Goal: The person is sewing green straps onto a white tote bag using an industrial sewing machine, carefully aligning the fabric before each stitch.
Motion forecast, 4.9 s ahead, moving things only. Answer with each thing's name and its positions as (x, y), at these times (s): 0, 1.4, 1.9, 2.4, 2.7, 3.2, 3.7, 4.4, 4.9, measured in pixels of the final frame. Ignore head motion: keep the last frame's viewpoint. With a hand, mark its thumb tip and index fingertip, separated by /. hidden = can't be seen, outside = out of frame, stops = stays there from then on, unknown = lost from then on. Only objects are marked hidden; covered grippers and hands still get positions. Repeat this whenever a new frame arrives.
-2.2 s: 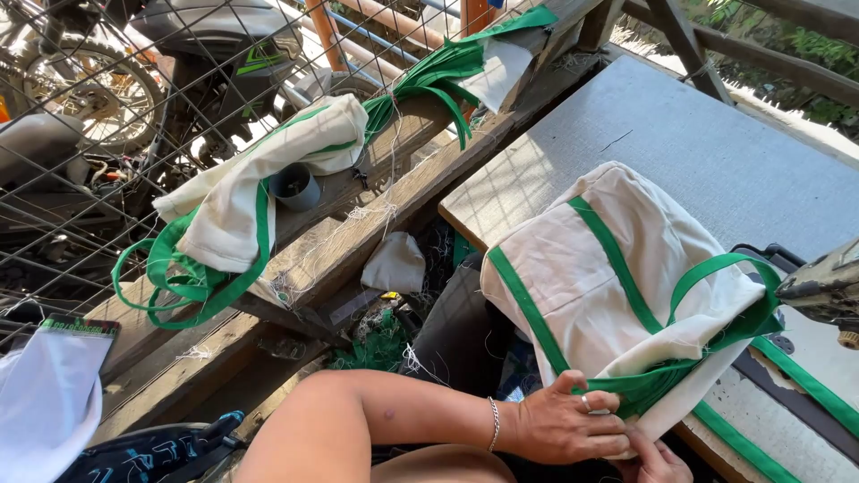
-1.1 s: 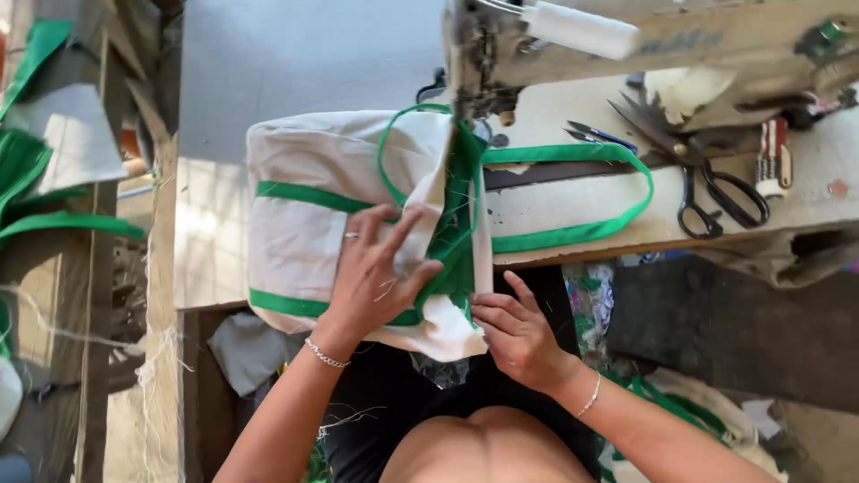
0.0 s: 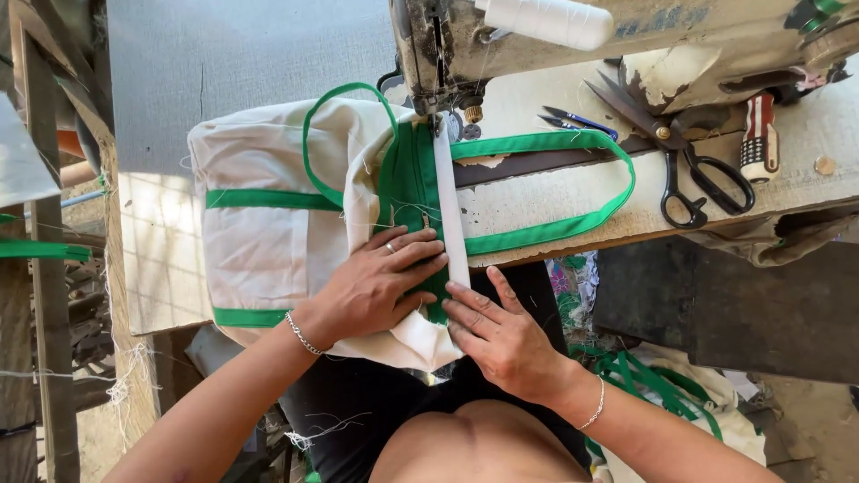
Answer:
white tote bag with green straps: (329, 225) (319, 230) (325, 229) (325, 226) (329, 222) (324, 230) (325, 228) (334, 205) (337, 193)
left hand: (436, 294)/(447, 259) (431, 297)/(441, 269) (431, 306)/(451, 273) (431, 308)/(452, 276) (428, 304)/(451, 275) (423, 305)/(456, 274) (430, 316)/(454, 274) (433, 291)/(456, 255) (429, 282)/(454, 247)
right hand: (464, 336)/(449, 326) (461, 339)/(441, 316) (456, 335)/(448, 328) (456, 330)/(450, 322) (462, 334)/(450, 318) (454, 336)/(446, 318) (465, 344)/(443, 323) (469, 318)/(451, 299) (469, 312)/(451, 290)

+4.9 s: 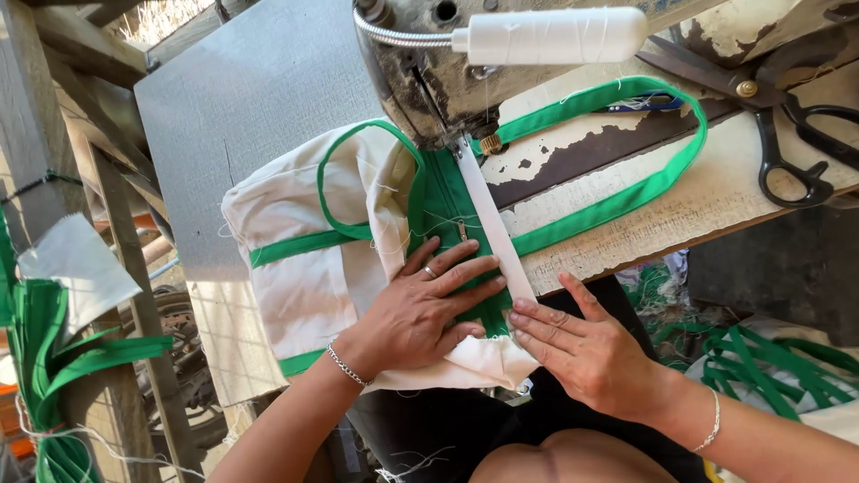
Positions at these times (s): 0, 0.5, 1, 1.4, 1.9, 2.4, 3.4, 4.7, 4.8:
white tote bag with green straps: (368, 252) (339, 185) (321, 152) (311, 123) (302, 99) (317, 155) (358, 341) (343, 291) (336, 297)
left hand: (482, 327)/(504, 281) (452, 253)/(475, 215) (425, 210)/(449, 186) (421, 179)/(434, 161) (411, 155)/(399, 142) (286, 314)/(285, 311) (488, 400)/(474, 404) (275, 298)/(236, 256) (225, 284)/(159, 186)
right hand: (534, 355)/(509, 333) (499, 278)/(478, 269) (479, 232)/(464, 224) (469, 206)/(456, 197) (466, 183)/(458, 178) (467, 193)/(481, 200) (523, 273)/(520, 247) (413, 376)/(413, 401) (433, 388)/(428, 410)

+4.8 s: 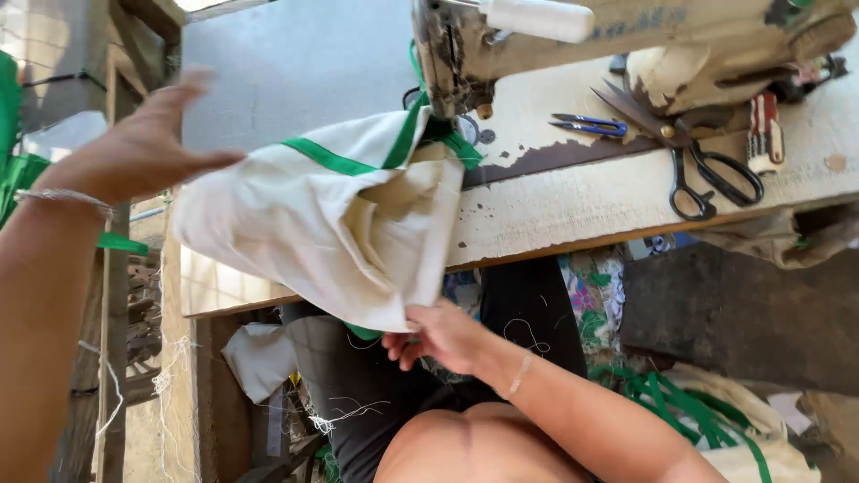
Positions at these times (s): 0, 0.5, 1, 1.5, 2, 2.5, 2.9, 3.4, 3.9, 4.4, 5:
white tote bag with green straps: (329, 215) (319, 159) (331, 223) (333, 228) (342, 234) (348, 242) (348, 239) (345, 236) (357, 239) (355, 236) (350, 237)
left hand: (247, 165)/(212, 78) (144, 86)/(112, 74) (454, 218)/(466, 195) (461, 225)/(455, 228) (453, 222)/(450, 205) (467, 255)/(470, 236) (462, 274)/(474, 234) (453, 180)/(457, 169) (429, 141)/(427, 129) (437, 149)/(451, 140) (430, 165)/(435, 149)
right hand: (393, 313)/(383, 332) (350, 288)/(335, 295) (427, 329)/(420, 318) (457, 265)/(463, 255) (468, 199)/(473, 179) (464, 192)/(475, 180) (482, 187)/(486, 188) (454, 218)/(464, 211) (449, 233)/(455, 199) stops

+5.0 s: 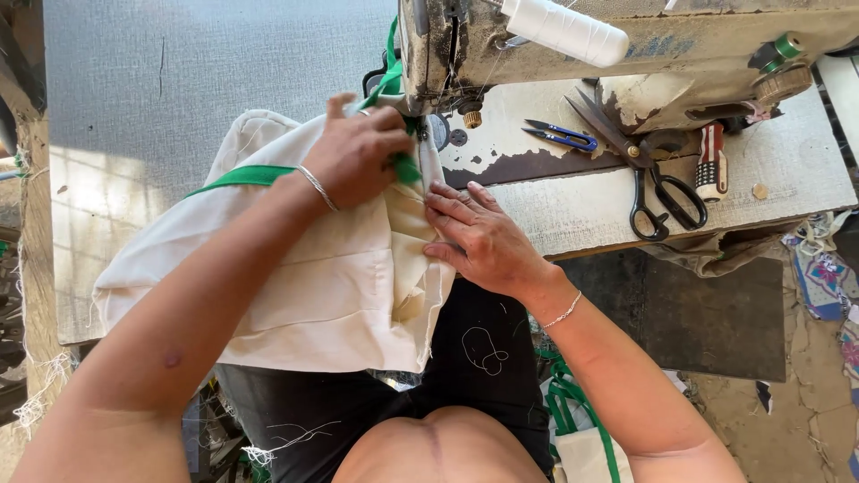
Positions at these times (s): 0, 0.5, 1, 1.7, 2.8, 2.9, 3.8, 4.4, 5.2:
white tote bag with green straps: (302, 252) (290, 236) (281, 250) (277, 244) (273, 234) (274, 232) (296, 233) (307, 203) (300, 180)
left hand: (396, 169)/(403, 152) (433, 203)/(423, 194) (422, 244)/(431, 215) (430, 276)/(422, 224) (426, 242)/(424, 243) (426, 244)/(429, 244) (434, 259)/(431, 217) (425, 231)/(428, 191) (362, 336)/(348, 281)
right hand: (421, 251)/(423, 214) (415, 255)/(421, 211) (453, 198)/(438, 192) (417, 198)/(422, 193) (428, 226)/(414, 213) (430, 230)/(419, 216) (444, 226)/(422, 207) (441, 201)/(423, 186) (427, 271)/(427, 236)

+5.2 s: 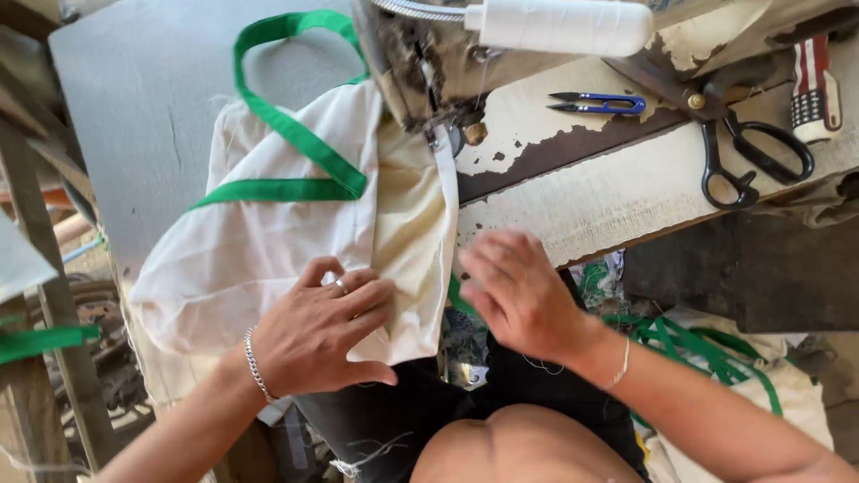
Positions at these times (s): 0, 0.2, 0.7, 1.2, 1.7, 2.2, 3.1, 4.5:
white tote bag with green straps: (309, 228) (299, 243) (300, 309) (342, 310) (346, 297) (338, 296) (340, 290) (353, 291)
left hand: (402, 378)/(379, 319) (375, 367)/(359, 370) (355, 477)/(355, 448) (507, 402)/(518, 410) (447, 283)/(470, 247) (440, 301)/(459, 275) (507, 356)/(475, 363) (456, 297)/(463, 257)
right hand: (461, 291)/(453, 255) (439, 324)/(450, 276) (598, 216)/(612, 199) (473, 369)/(483, 359) (474, 383)/(470, 326) (479, 383)/(466, 367) (485, 371)/(494, 396) (491, 316)/(456, 297)

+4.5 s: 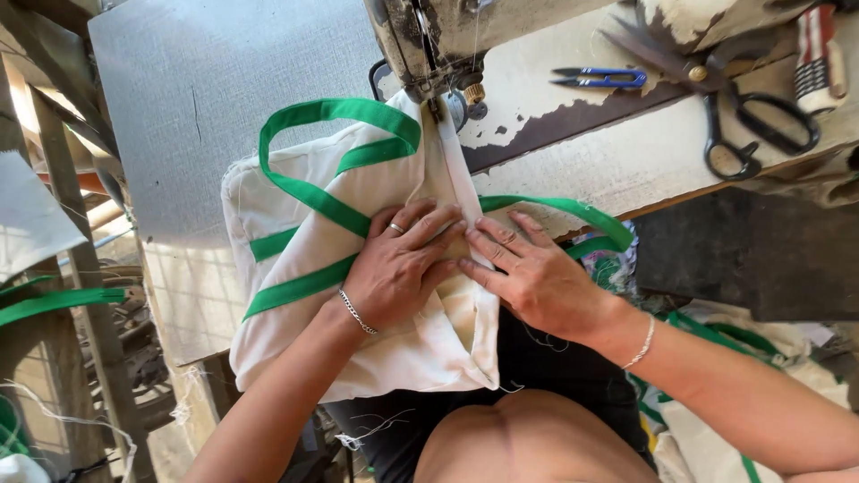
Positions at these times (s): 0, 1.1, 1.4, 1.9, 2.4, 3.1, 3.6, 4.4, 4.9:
white tote bag with green straps: (360, 255) (352, 231) (350, 219) (345, 212) (344, 208) (347, 269) (397, 354) (333, 266) (334, 257)
left hand: (459, 263)/(467, 224) (441, 219)/(452, 180) (440, 210)/(449, 170) (437, 207)/(451, 168) (435, 206)/(454, 169) (398, 423)/(368, 403) (402, 404)/(369, 323) (454, 262)/(458, 208) (104, 264)/(82, 242)
right hand: (494, 284)/(460, 265) (477, 233)/(455, 218) (478, 221)/(458, 208) unknown

